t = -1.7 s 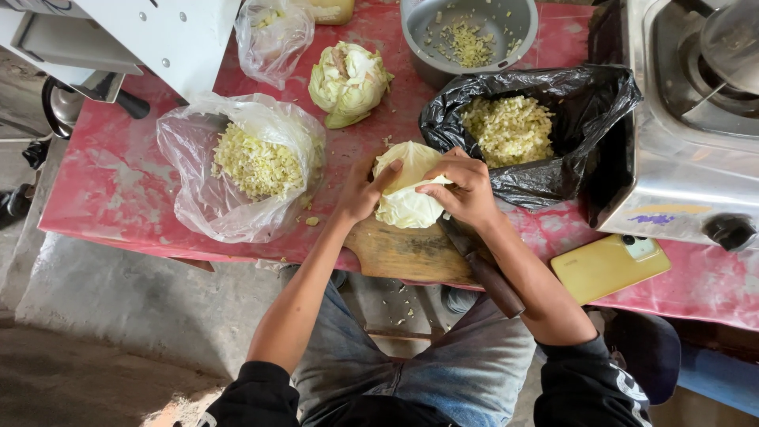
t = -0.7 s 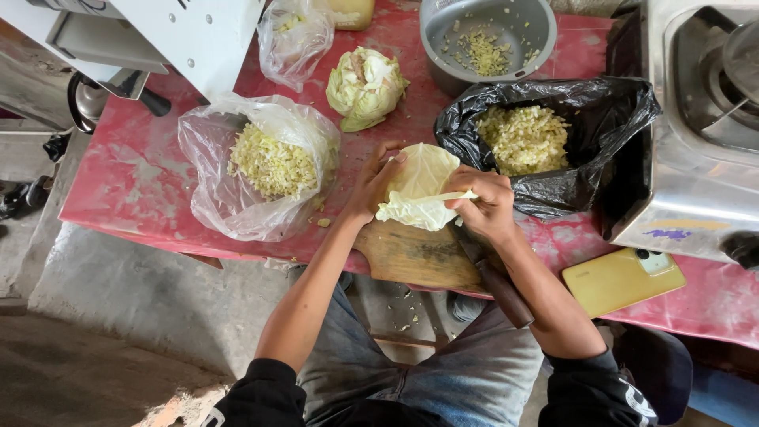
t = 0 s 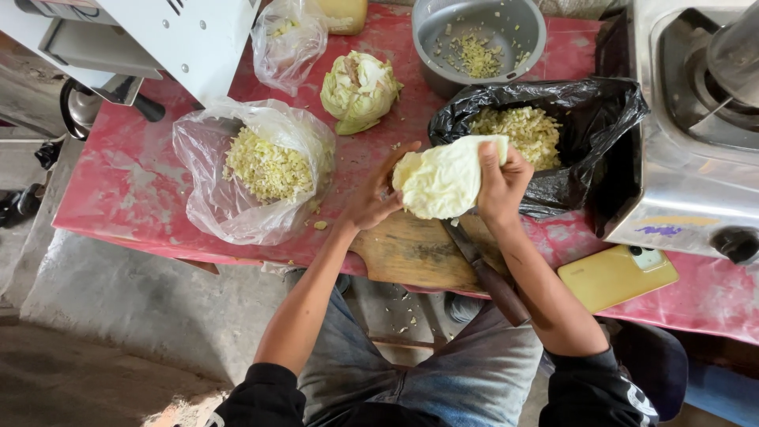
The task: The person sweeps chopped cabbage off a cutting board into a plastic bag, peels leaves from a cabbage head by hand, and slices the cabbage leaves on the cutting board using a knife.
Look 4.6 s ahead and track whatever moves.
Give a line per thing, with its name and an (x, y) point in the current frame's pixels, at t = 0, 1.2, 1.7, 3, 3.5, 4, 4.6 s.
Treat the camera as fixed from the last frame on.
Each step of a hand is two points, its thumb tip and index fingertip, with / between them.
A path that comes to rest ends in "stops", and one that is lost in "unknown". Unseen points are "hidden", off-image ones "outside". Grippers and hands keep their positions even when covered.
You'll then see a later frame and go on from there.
pale partly peeled cabbage head: (415, 184) (416, 198) (413, 190) (407, 174) (404, 170) (401, 166) (402, 174)
bunch of pale cabbage leaves: (448, 176) (455, 158) (462, 144) (464, 139) (458, 143) (458, 142) (454, 149)
left hand: (406, 199)/(414, 147) (430, 229)/(425, 169) (429, 219)/(420, 162) (428, 197)/(405, 156) (428, 191)/(398, 157) (425, 183)/(396, 153) (423, 196)/(399, 155)
right hand: (488, 145)/(473, 151) (484, 156)/(464, 135) (468, 178)/(480, 124) (442, 180)/(482, 119) (436, 181)/(480, 130) (437, 176)/(489, 144) (437, 187)/(468, 129)

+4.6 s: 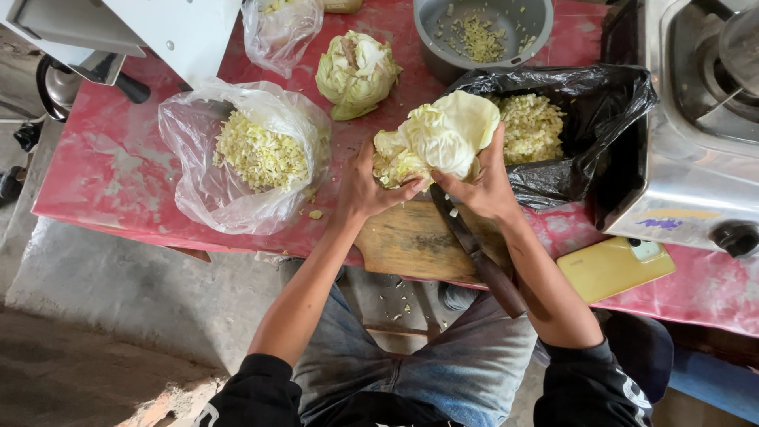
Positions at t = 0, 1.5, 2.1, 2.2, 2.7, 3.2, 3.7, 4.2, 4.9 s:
pale partly peeled cabbage head: (400, 159) (398, 160) (397, 159) (395, 158) (396, 160) (395, 164) (394, 160) (398, 169) (406, 189)
bunch of pale cabbage leaves: (455, 133) (453, 133) (447, 141) (444, 139) (444, 137) (442, 139) (443, 133) (446, 141) (441, 147)
left hand: (422, 182)/(396, 139) (416, 171)/(399, 144) (422, 178)/(395, 143) (419, 175)/(396, 143) (417, 177)/(396, 141) (412, 176)/(402, 146) (411, 167)/(396, 141) (410, 176)/(405, 144) (407, 177)/(415, 163)
right hand: (436, 174)/(470, 112) (438, 170)/(483, 125) (436, 176)/(469, 128) (435, 176)/(468, 131) (441, 170)/(471, 127) (444, 174)/(470, 116) (437, 166)/(470, 121) (446, 176)/(468, 114) (451, 186)/(458, 128)

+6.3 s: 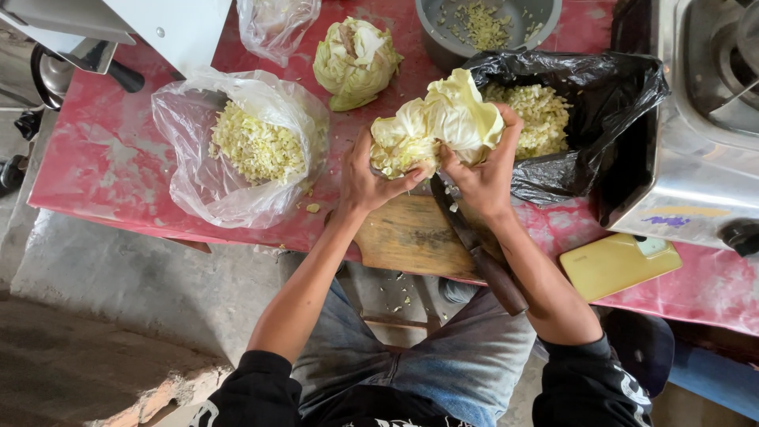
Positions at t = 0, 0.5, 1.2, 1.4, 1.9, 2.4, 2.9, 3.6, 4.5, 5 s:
pale partly peeled cabbage head: (402, 145) (403, 145) (408, 146) (406, 137) (402, 134) (398, 134) (399, 133) (399, 128) (384, 114) (397, 118)
bunch of pale cabbage leaves: (464, 116) (461, 120) (471, 124) (476, 114) (474, 111) (461, 117) (462, 128) (459, 140) (501, 110) (487, 112)
left hand: (422, 172)/(392, 128) (424, 174)/(395, 132) (426, 177)/(398, 134) (424, 170)/(396, 127) (417, 165)/(390, 124) (417, 164)/(384, 121) (417, 160)/(390, 122) (402, 147)/(393, 119) (402, 139)/(362, 104) (393, 151)/(379, 101)
right hand: (446, 151)/(490, 108) (443, 155)/(484, 115) (462, 144)/(494, 108) (457, 145)/(493, 104) (451, 139)/(500, 93) (436, 157)/(477, 101) (436, 155)/(467, 115) (441, 162)/(469, 127) (509, 122)/(499, 91) (488, 134)/(490, 100)

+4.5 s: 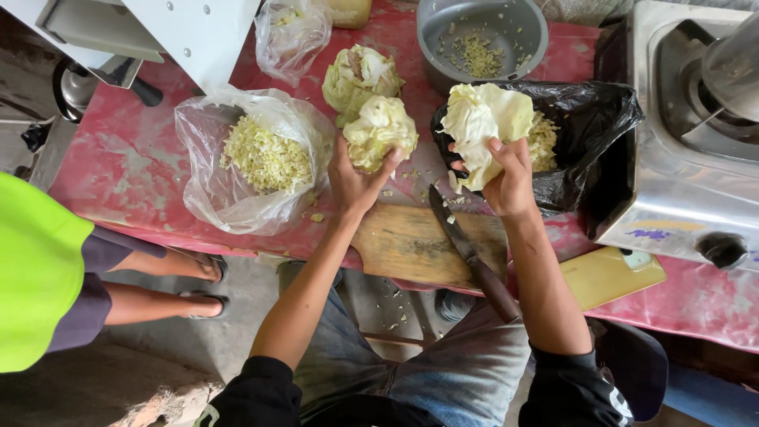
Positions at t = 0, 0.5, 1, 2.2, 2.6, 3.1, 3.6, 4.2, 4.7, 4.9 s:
bunch of pale cabbage leaves: (485, 128) (473, 130) (468, 136) (461, 141) (444, 155) (413, 233) (407, 238) (410, 218) (383, 228) (381, 228)
dark-handled kitchen knife: (471, 259) (471, 259) (471, 259) (471, 259) (471, 259) (471, 259) (479, 253) (514, 283) (479, 299) (473, 300)
left hand: (396, 154)/(359, 123) (387, 168)/(374, 121) (369, 161)/(373, 131) (395, 151)/(384, 133) (434, 194)/(406, 132) (399, 251)/(407, 248) (405, 273)/(407, 229) (394, 230)/(389, 205) (389, 242)/(339, 210) (423, 255)/(411, 225)
right hand: (493, 139)/(483, 112) (474, 149)/(476, 120) (471, 156)/(467, 146) (470, 153)/(484, 124) (457, 178)/(469, 130) (451, 276)/(434, 245) (486, 278)/(498, 262) (511, 305)/(505, 305) (475, 325)/(473, 317) (468, 326)/(468, 312)

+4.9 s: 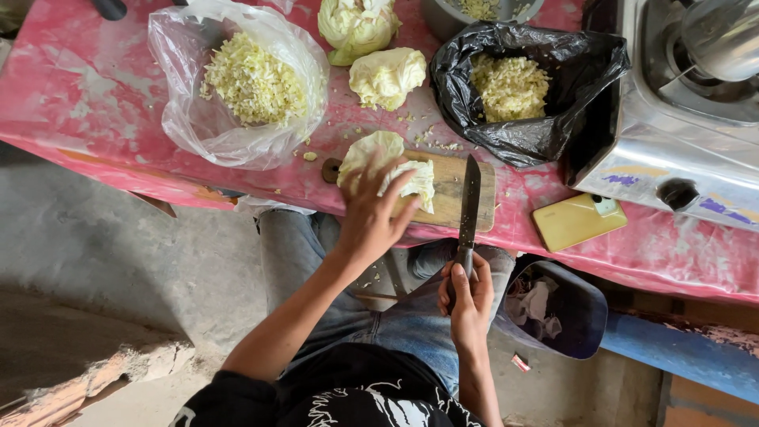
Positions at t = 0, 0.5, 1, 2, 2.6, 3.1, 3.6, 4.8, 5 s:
dark-handled kitchen knife: (466, 243) (465, 246) (464, 244) (475, 257) (477, 255) (472, 245) (480, 243) stops
left hand: (421, 199)/(415, 166) (428, 196)/(424, 192) (424, 197)/(431, 189) (435, 209)/(449, 203) (430, 211)/(448, 201) (433, 213)/(448, 201) (434, 211)/(453, 202) stops
right hand: (459, 267)/(458, 256) (457, 271)/(458, 257) (454, 270)/(459, 256) (469, 291)/(484, 260) (473, 288)/(487, 258) (468, 274)/(480, 245) (475, 269)/(491, 239) stops

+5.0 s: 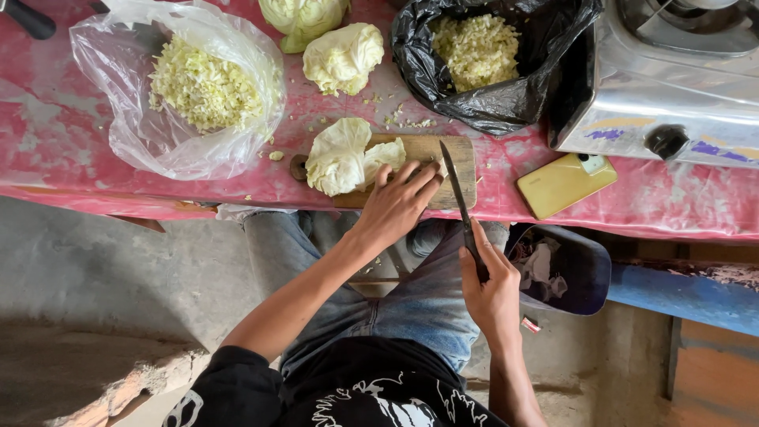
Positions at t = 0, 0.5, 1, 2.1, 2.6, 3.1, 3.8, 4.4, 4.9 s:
dark-handled kitchen knife: (465, 221) (462, 216) (464, 215) (468, 210) (464, 216) (469, 221) (456, 224) (449, 208) (449, 209)
right hand: (464, 250)/(474, 219) (460, 243)/(470, 212) (462, 241)/(473, 211) (462, 236)/(476, 204) (461, 243)/(474, 212) (463, 251)/(479, 220) (453, 251)/(464, 223) (450, 236)/(458, 205) (447, 235)/(458, 208)

